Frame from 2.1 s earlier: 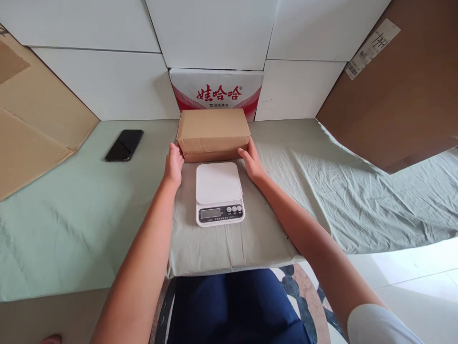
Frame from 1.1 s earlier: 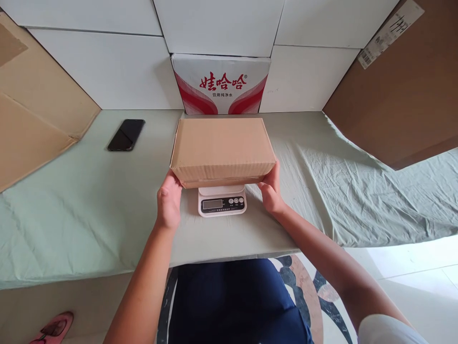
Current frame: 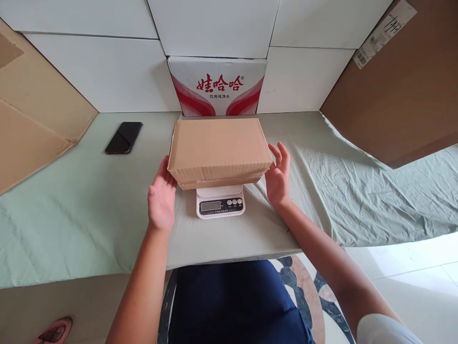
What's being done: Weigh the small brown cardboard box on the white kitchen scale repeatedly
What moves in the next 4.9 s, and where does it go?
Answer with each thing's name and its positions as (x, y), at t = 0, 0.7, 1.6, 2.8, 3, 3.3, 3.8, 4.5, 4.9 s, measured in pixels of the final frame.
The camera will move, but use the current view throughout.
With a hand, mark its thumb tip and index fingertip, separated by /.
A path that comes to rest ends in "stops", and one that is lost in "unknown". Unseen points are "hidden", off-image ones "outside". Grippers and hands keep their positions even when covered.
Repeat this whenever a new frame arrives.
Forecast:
small brown cardboard box: (220, 152) (221, 145) (217, 128) (217, 126) (218, 143) (219, 151) stops
left hand: (151, 185)/(171, 159) (163, 177)/(186, 157) (175, 136)/(191, 131) (163, 167)/(183, 147) (163, 185)/(182, 162) (160, 184)/(188, 167) (157, 184)/(182, 163) (160, 183)/(181, 163) (167, 184)/(188, 168)
right hand: (274, 169)/(277, 142) (263, 166)/(268, 132) (244, 135)/(251, 116) (254, 163)/(263, 128) (253, 179)/(264, 144) (251, 179)/(261, 146) (255, 175)/(265, 145) (265, 167)/(266, 144) (259, 171)/(262, 144)

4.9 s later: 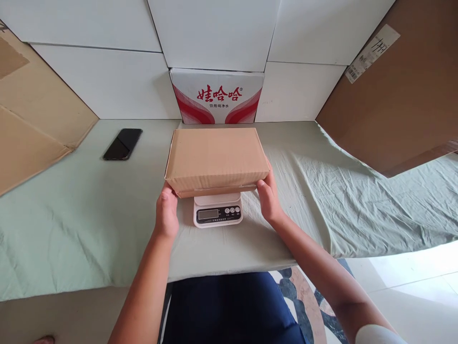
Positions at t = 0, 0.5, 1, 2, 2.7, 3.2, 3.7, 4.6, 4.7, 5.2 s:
small brown cardboard box: (217, 161) (216, 124) (217, 137) (215, 132) (214, 159) (215, 162) (215, 162) (215, 162) (215, 162) (213, 121)
left hand: (165, 193)/(186, 175) (165, 140)/(187, 135) (176, 146)/(193, 142) (169, 145)/(188, 141) (156, 205)/(180, 180) (149, 202)/(170, 173) (130, 199)/(153, 169) (145, 200)/(172, 173) (149, 200)/(176, 175) (160, 148)/(183, 139)

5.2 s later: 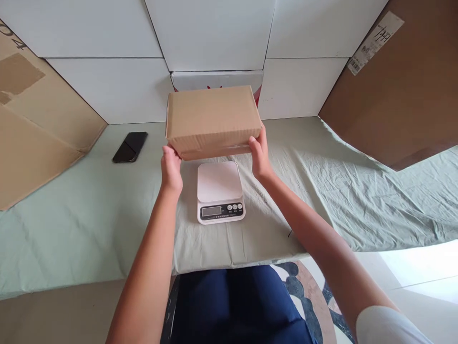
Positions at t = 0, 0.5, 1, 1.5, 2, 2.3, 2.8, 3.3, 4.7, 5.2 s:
small brown cardboard box: (213, 121) (218, 138) (218, 138) (218, 138) (218, 138) (218, 138) (218, 138) (218, 138) (215, 155) (218, 163)
left hand: (164, 150)/(185, 140) (174, 148)/(189, 141) unknown
right hand: (251, 141)/(253, 115) (248, 141)/(250, 130) (267, 139)/(271, 131) (265, 140)/(268, 131) (265, 140)/(266, 132) stops

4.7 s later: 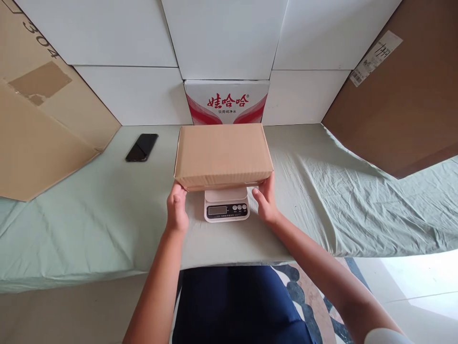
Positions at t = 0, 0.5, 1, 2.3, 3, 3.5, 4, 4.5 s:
small brown cardboard box: (223, 157) (225, 164) (225, 164) (225, 164) (223, 128) (223, 138) stops
left hand: (173, 195)/(190, 174) (177, 200)/(193, 178) (176, 200)/(193, 177) (170, 200)/(185, 174) (176, 147)/(195, 140) (187, 146)/(198, 142) (161, 146)/(175, 138) (187, 146)/(200, 142)

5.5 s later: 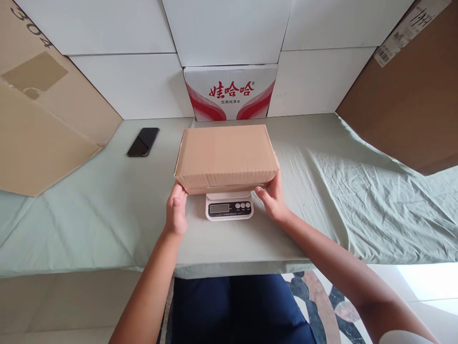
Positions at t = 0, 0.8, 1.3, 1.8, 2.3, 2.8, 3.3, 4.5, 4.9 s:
small brown cardboard box: (226, 159) (227, 159) (227, 158) (226, 157) (226, 129) (226, 134) (226, 134) (226, 121) (229, 151)
left hand: (174, 199)/(192, 173) (160, 196)/(171, 165) (169, 197)/(190, 172) (171, 199)/(191, 173) (184, 141)/(198, 136) (181, 142)/(193, 135) (150, 144)/(164, 133) (179, 153)/(194, 137) (179, 194)/(195, 167)
right hand: (255, 188)/(270, 153) (275, 177)/(287, 147) (266, 181)/(274, 150) (263, 182)/(269, 151) (249, 143)/(260, 115) (251, 141)/(264, 122) (284, 135)/(299, 125) (253, 152)/(271, 116) (257, 191)/(281, 152)

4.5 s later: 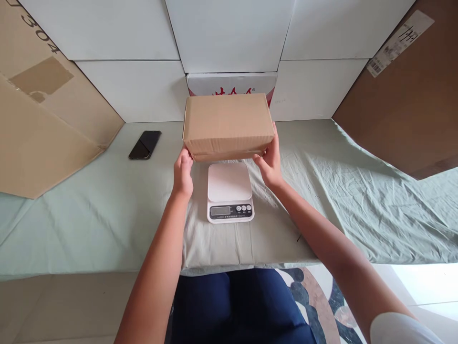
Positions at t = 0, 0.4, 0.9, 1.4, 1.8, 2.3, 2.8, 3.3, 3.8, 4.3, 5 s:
small brown cardboard box: (228, 126) (231, 155) (228, 160) (227, 161) (227, 161) (228, 161) (227, 142) (226, 137) (227, 138) (227, 138) (226, 129)
left hand: (184, 157)/(197, 142) (183, 196)/(198, 171) (179, 200)/(192, 174) (149, 201)/(166, 170) (153, 197)/(169, 169) (166, 197)/(184, 170) (173, 177)/(190, 155) (191, 149)/(200, 143) (178, 147)/(186, 138) (188, 149)/(202, 143) (183, 157)/(197, 145)
right hand: (255, 157)/(272, 122) (259, 194)/(282, 157) (256, 195)/(275, 157) (287, 175)/(298, 153) (292, 169)/(294, 152) (268, 184)/(272, 155) (260, 169)/(275, 133) (249, 147)/(259, 128) (262, 143)/(275, 125) (252, 147)/(258, 130) (253, 154)/(263, 123)

